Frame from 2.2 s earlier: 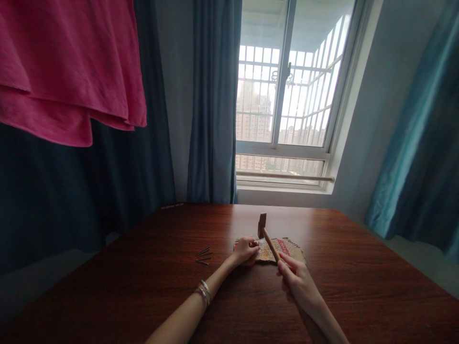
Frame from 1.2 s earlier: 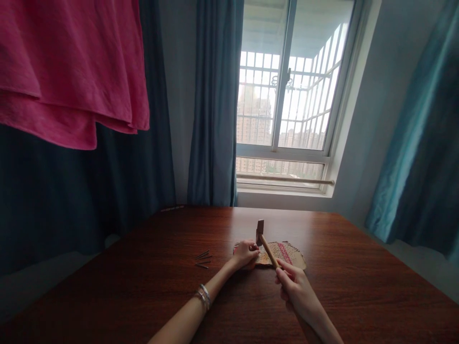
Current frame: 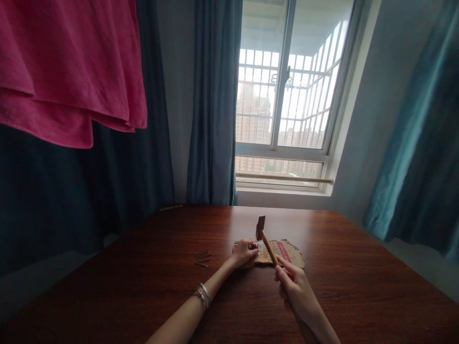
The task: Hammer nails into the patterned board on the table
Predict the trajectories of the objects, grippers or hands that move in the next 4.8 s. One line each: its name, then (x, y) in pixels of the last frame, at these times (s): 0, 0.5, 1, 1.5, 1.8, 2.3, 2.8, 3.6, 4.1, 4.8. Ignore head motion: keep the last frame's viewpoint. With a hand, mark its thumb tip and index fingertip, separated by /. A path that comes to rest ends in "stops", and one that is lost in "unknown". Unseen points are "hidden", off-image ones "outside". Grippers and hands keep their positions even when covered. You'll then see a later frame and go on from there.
wooden-handled hammer: (273, 257) (273, 262) (273, 258) (274, 263) (273, 258) (274, 264) (276, 261) (286, 266) (286, 266) (276, 264)
right hand: (276, 266)/(272, 257) (275, 266)/(271, 258) (275, 265)/(271, 257) (275, 268)/(271, 259) (275, 266)/(271, 257) (275, 269)/(271, 260) (278, 267)/(275, 259) (287, 271)/(286, 262) (286, 271)/(284, 262) (278, 267)/(275, 261)

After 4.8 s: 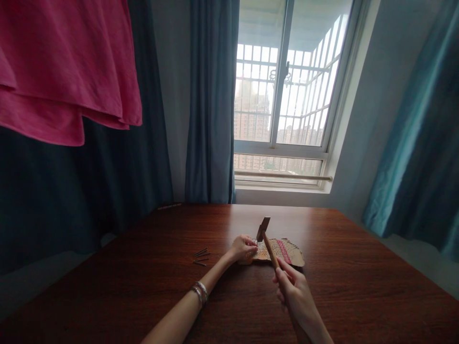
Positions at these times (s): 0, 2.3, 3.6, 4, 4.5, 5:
wooden-handled hammer: (275, 262) (273, 261) (302, 261) (323, 267) stops
right hand: (276, 266)/(274, 259) (272, 264)/(270, 255) (300, 269)/(303, 257) (325, 276)/(322, 265) (330, 280)/(326, 269) (328, 278)/(324, 270)

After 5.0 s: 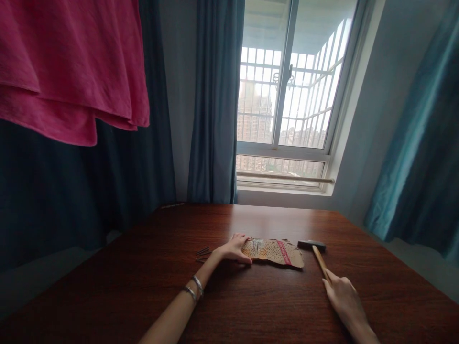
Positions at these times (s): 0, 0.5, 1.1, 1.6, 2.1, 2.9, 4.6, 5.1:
wooden-handled hammer: (324, 269) (325, 270) (329, 278) stops
metal nail: hidden hidden hidden (204, 248) (230, 229) (261, 245) stops
left hand: (250, 265)/(251, 238) (247, 250)/(247, 231) (198, 247)/(200, 245) (200, 248)/(203, 249) (231, 228)/(231, 229) (262, 245)/(261, 247) (256, 251)/(260, 243) (256, 252)/(260, 240)
right hand: (328, 279)/(324, 271) (318, 266)/(315, 252) (285, 240)/(282, 237) (284, 242)/(280, 242) (275, 242)/(271, 239) (264, 246)/(260, 244) (264, 240)/(260, 240) (263, 240)/(259, 241)

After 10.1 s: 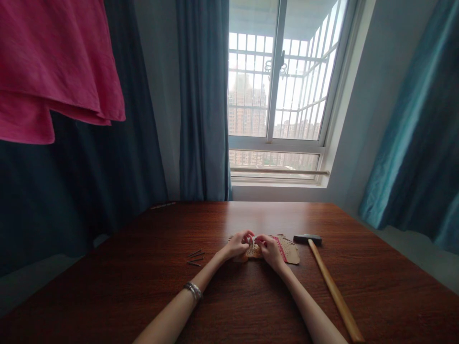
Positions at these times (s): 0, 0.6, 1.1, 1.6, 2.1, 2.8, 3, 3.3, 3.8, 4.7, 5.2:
wooden-handled hammer: (326, 274) (326, 274) (326, 274) (326, 274) (326, 274) (326, 274) (325, 273) (324, 272) (306, 261) (279, 265) (279, 264)
right hand: (258, 241)/(253, 240) (258, 241)/(253, 242) (257, 241)/(253, 243) (258, 241)/(253, 243) (258, 241)/(253, 243) (301, 245)/(299, 240) (320, 265)/(326, 262) (321, 266)/(322, 270) (301, 253)/(300, 256) (272, 249)/(269, 238) (272, 248)/(269, 237)

